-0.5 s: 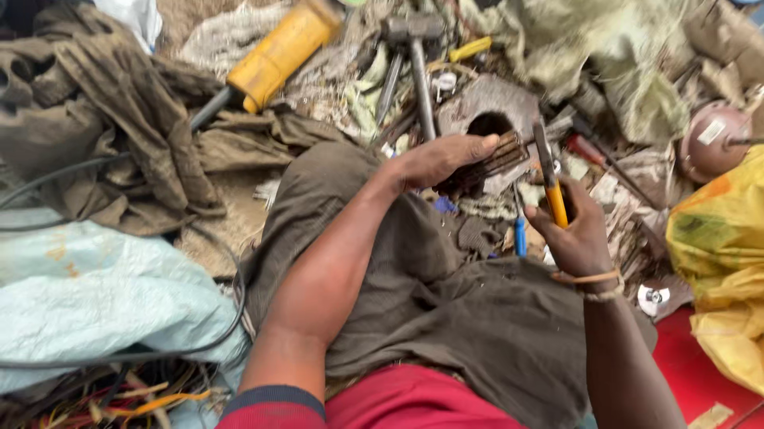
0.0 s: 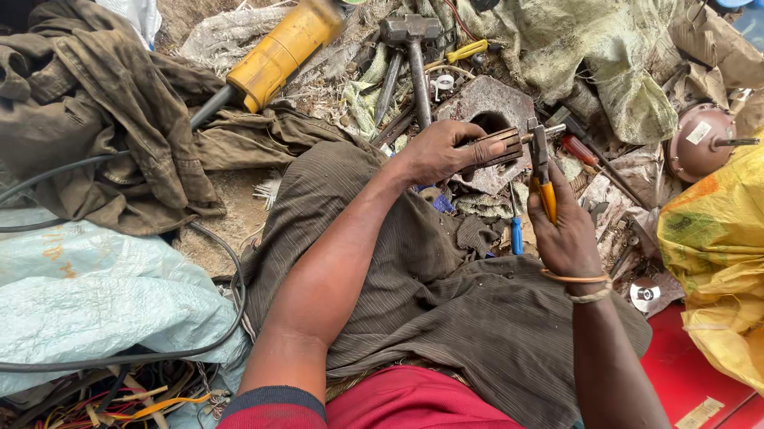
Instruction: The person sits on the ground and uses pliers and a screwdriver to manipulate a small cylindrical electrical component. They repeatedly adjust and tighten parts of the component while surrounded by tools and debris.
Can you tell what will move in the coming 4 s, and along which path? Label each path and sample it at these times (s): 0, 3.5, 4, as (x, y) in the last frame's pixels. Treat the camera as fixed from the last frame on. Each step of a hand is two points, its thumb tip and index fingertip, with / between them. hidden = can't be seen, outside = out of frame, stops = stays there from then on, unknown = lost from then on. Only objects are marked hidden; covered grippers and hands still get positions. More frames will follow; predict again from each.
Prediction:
small cylindrical motor armature: (494, 149) hidden (493, 168)
yellow-handled pliers: (544, 182) hidden (539, 207)
left hand: (499, 151)/(487, 157) (428, 63)/(442, 66) (495, 144)/(495, 178)
right hand: (531, 199)/(548, 163) outside (511, 231)/(525, 200)

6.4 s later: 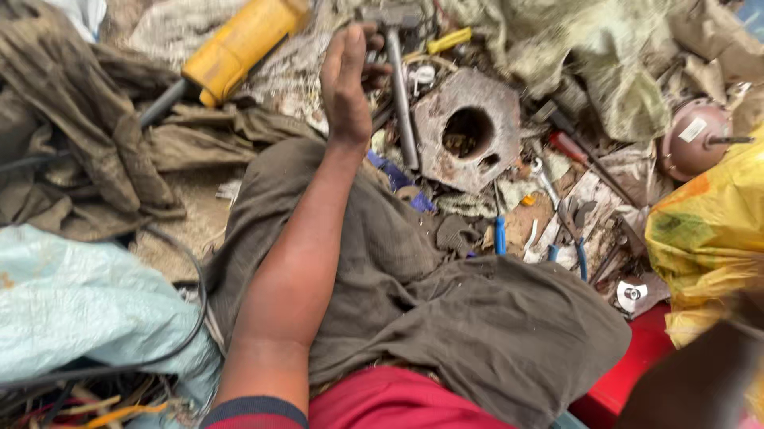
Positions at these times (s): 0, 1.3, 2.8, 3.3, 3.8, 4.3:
small cylindrical motor armature: hidden (435, 134) (420, 152) (430, 151) stops
yellow-handled pliers: hidden (468, 240) (451, 195) (497, 206) (449, 197) (499, 204)
left hand: (347, 44)/(371, 37) (427, 152)/(426, 115) (411, 153)/(426, 131) (434, 149)/(427, 137) (436, 145)/(420, 132) (430, 150)/(442, 134)
right hand: (707, 216)/(738, 193) (459, 239)/(459, 223) (443, 223)/(470, 191) (464, 214)/(484, 193) (439, 228)/(456, 196) (474, 224)/(496, 201)

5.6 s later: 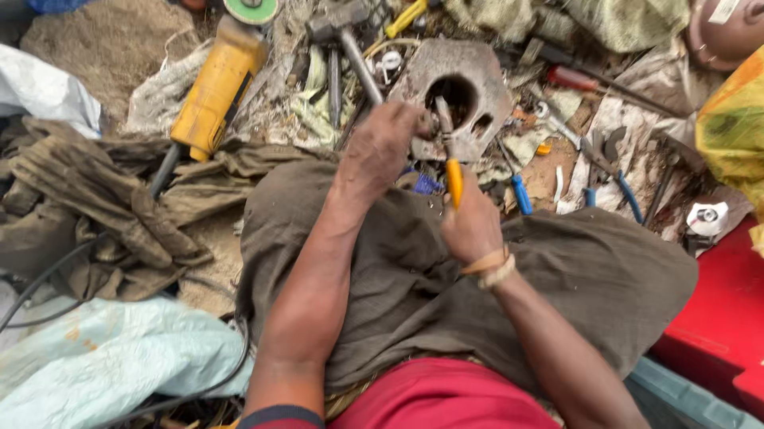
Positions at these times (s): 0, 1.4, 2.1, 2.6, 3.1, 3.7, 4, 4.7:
small cylindrical motor armature: (425, 123) (419, 108) (477, 106) (482, 104) (485, 110) (478, 106) (483, 105) (487, 105)
yellow-handled pliers: (452, 167) (447, 239) stops
blue-handled screwdriver: (518, 186) (511, 167) (572, 199) (577, 135) (556, 114) (546, 110) (537, 113) (529, 116)
left hand: (413, 125)/(417, 113) (428, 131)/(418, 97) (479, 128)/(478, 94) (489, 117)/(488, 81) (497, 112)/(506, 78) (487, 104)/(503, 82) (496, 103)/(504, 91) (503, 104)/(510, 88)
right hand: (460, 190)/(465, 166) (491, 200)/(506, 191) (568, 206)/(587, 195) (583, 142)/(621, 124) (559, 116)/(596, 86) (556, 116)/(569, 77) (550, 119)/(556, 90) (539, 123)/(543, 103)

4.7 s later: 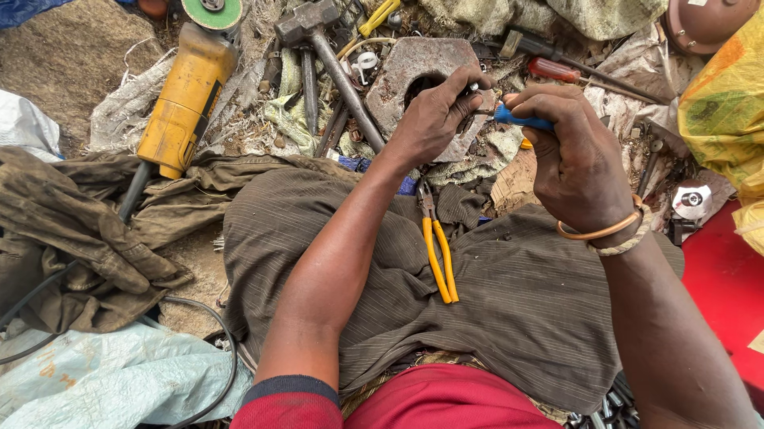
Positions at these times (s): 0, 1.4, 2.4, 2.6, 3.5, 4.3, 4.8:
yellow-handled pliers: (436, 241) (438, 239) outside (620, 129) (550, 121) (536, 115) (643, 121)
blue-handled screwdriver: (511, 116) (514, 75) (521, 80) (515, 79) (515, 103) (506, 100) (528, 86)
left hand: (485, 102)/(491, 85) (495, 103)/(495, 92) (495, 109)/(496, 103) (493, 113)/(493, 103) (489, 98)/(501, 91) (482, 91)/(501, 84) (505, 111)/(509, 104)
right hand: (521, 123)/(524, 104) (436, 248)/(454, 221) (666, 130)/(715, 94) (599, 138)/(627, 118) (527, 104)/(564, 86) (516, 104)/(557, 78) (618, 101)/(647, 72)

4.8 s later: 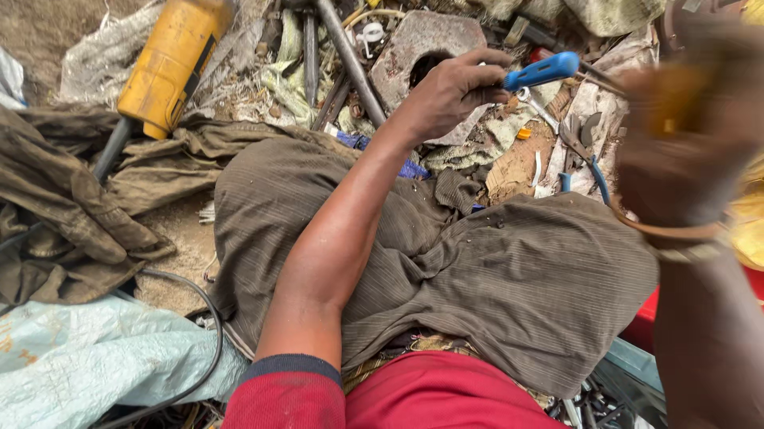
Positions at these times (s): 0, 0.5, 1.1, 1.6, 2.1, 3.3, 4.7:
yellow-handled pliers: (678, 98) (609, 91) (540, 84) (634, 91) (606, 102) (569, 73) (586, 52)
blue-handled screwdriver: (532, 74) (527, 72) (510, 88) (559, 91) (544, 90) (521, 73) (527, 77)
left hand: (508, 98)/(511, 91) (503, 99)/(506, 100) (495, 102)/(500, 91) (496, 88)/(523, 65) (497, 86)/(506, 78) (503, 95)/(504, 87) (506, 97)/(511, 86)
right hand: (629, 89)/(661, 62) (632, 133)/(635, 109) (503, 104)/(533, 68) (599, 97)/(631, 71) (575, 99)/(607, 75) (564, 90)/(585, 61) (534, 67)/(584, 29)

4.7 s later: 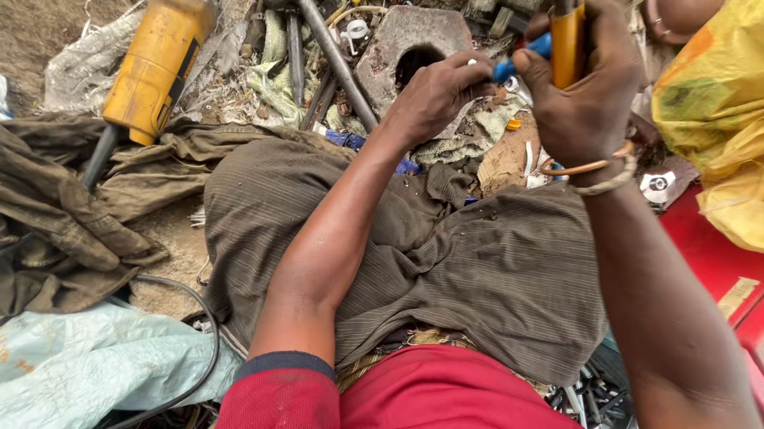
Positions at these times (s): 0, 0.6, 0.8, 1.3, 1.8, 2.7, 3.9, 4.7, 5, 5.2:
small cylindrical motor armature: (470, 79) (464, 86) (458, 80) (465, 74) (469, 62) (472, 67) hidden (460, 77) stops
yellow-handled pliers: (567, 38) (615, 81) (622, 128) (583, 86) (565, 68) hidden (522, 65) (570, 67) (555, 68) (549, 71)
blue-handled screwdriver: (511, 66) (538, 78) (546, 96) (520, 69) (511, 58) (519, 54) (484, 52) (537, 49) (526, 40) (522, 41)
left hand: (493, 88)/(498, 77) (479, 71)/(490, 57) (465, 55)/(473, 45) (476, 61)/(482, 41) (477, 69)/(496, 61) (488, 80)/(488, 74) (484, 103)/(500, 99) (471, 79)/(483, 70) (476, 80)/(485, 75) (478, 78)/(485, 71)
right hand: (517, 55)/(564, 16) (568, 77)/(599, 55) (570, 101)/(620, 76) (541, 75)/(573, 57) (539, 69)/(564, 48) (620, 78)/(651, 54) (498, 86)/(519, 57) (526, 61)/(568, 29) (519, 49)/(559, 17) (516, 55)/(560, 19)

